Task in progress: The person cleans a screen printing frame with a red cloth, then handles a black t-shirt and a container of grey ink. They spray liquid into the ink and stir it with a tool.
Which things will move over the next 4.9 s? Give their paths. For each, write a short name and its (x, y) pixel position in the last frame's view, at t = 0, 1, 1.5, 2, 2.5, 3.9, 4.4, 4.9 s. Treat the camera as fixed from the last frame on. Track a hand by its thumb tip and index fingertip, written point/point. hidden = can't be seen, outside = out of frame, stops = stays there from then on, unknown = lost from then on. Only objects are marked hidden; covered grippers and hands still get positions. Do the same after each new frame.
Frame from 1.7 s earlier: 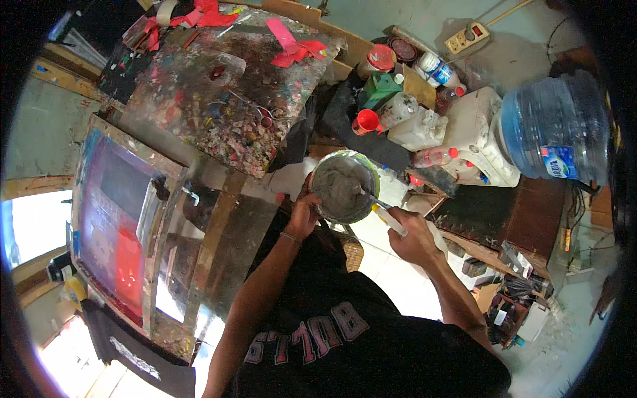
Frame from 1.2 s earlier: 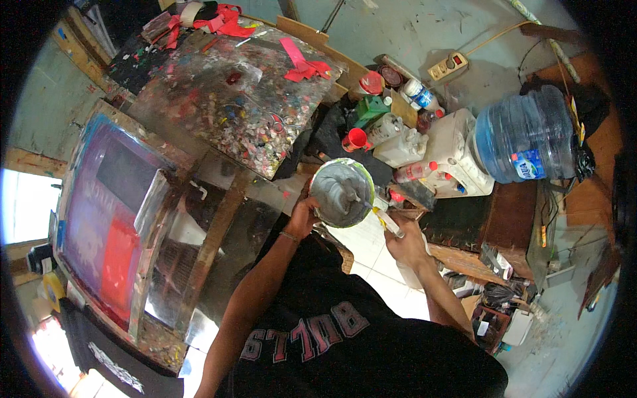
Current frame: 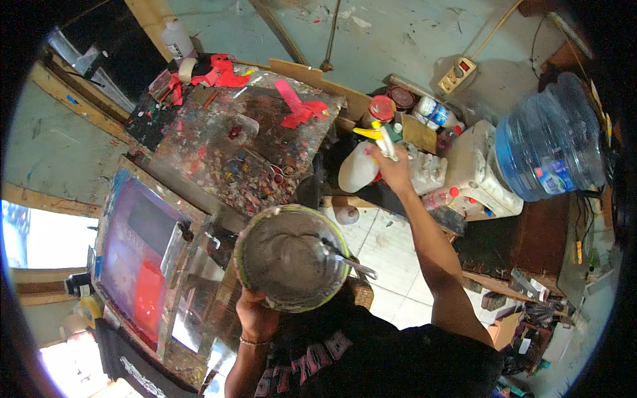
round container of grey ink: (292, 258) (287, 234) (344, 224) (346, 231) (342, 226) (344, 229) stops
metal stirring tool: (350, 262) (350, 262) (357, 238) (350, 228) (352, 247) (346, 249) (348, 255) (353, 262)
left hand: (260, 292)/(257, 260) (259, 272)/(248, 237) (322, 227)/(314, 213) (317, 222)/(322, 213) (311, 222)/(318, 216) (313, 222)/(317, 215) (316, 221)/(319, 215) (324, 224)/(322, 215)
right hand: (370, 150)/(370, 149) (389, 204)/(383, 205) (372, 237)/(377, 237) (371, 233)/(368, 224) (373, 251)/(373, 245) (368, 252)/(371, 253) (373, 252)/(374, 251) (365, 255)/(368, 257)

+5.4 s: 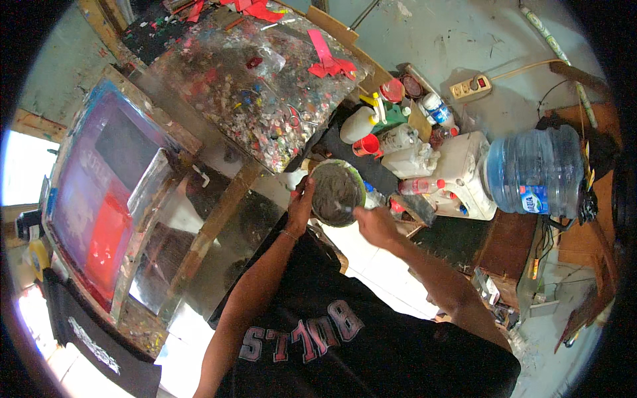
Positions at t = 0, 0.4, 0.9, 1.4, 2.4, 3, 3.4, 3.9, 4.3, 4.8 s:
metal stirring tool: (348, 209) (349, 207) (360, 183) (340, 197) (351, 213) (351, 201) (336, 191) (363, 195) (361, 196) (356, 198)
right hand: (357, 217)/(360, 217) (359, 215)/(359, 217) (367, 195)/(370, 194) (351, 201)/(348, 194) (360, 220)/(362, 222) (360, 212)/(362, 216) (340, 200)/(338, 194) (376, 209)/(377, 207) (365, 207)/(368, 208) (361, 212)/(361, 213)

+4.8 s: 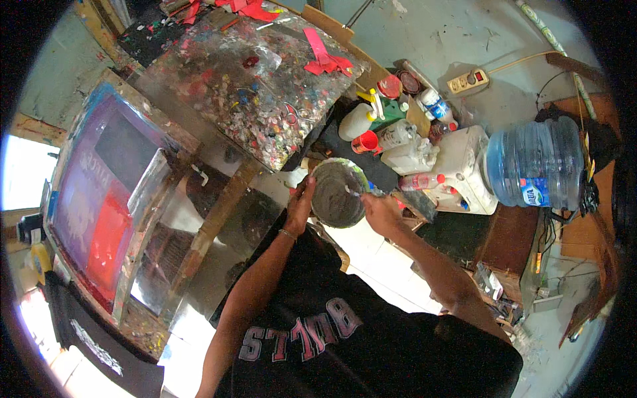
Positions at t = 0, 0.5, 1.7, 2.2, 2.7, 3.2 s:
metal stirring tool: (355, 194) (361, 199) (340, 207) (352, 210) (369, 191) hidden
left hand: (313, 177)/(313, 175) (310, 177)/(314, 172) (315, 180)/(314, 175) (311, 178)/(312, 174) (311, 151)/(311, 150) (326, 158)/(326, 157)
right hand: (361, 209)/(361, 210) (364, 211)/(366, 213) (347, 209)/(343, 215) (360, 218)/(363, 219) (372, 190)/(375, 192) (371, 203)/(371, 201)

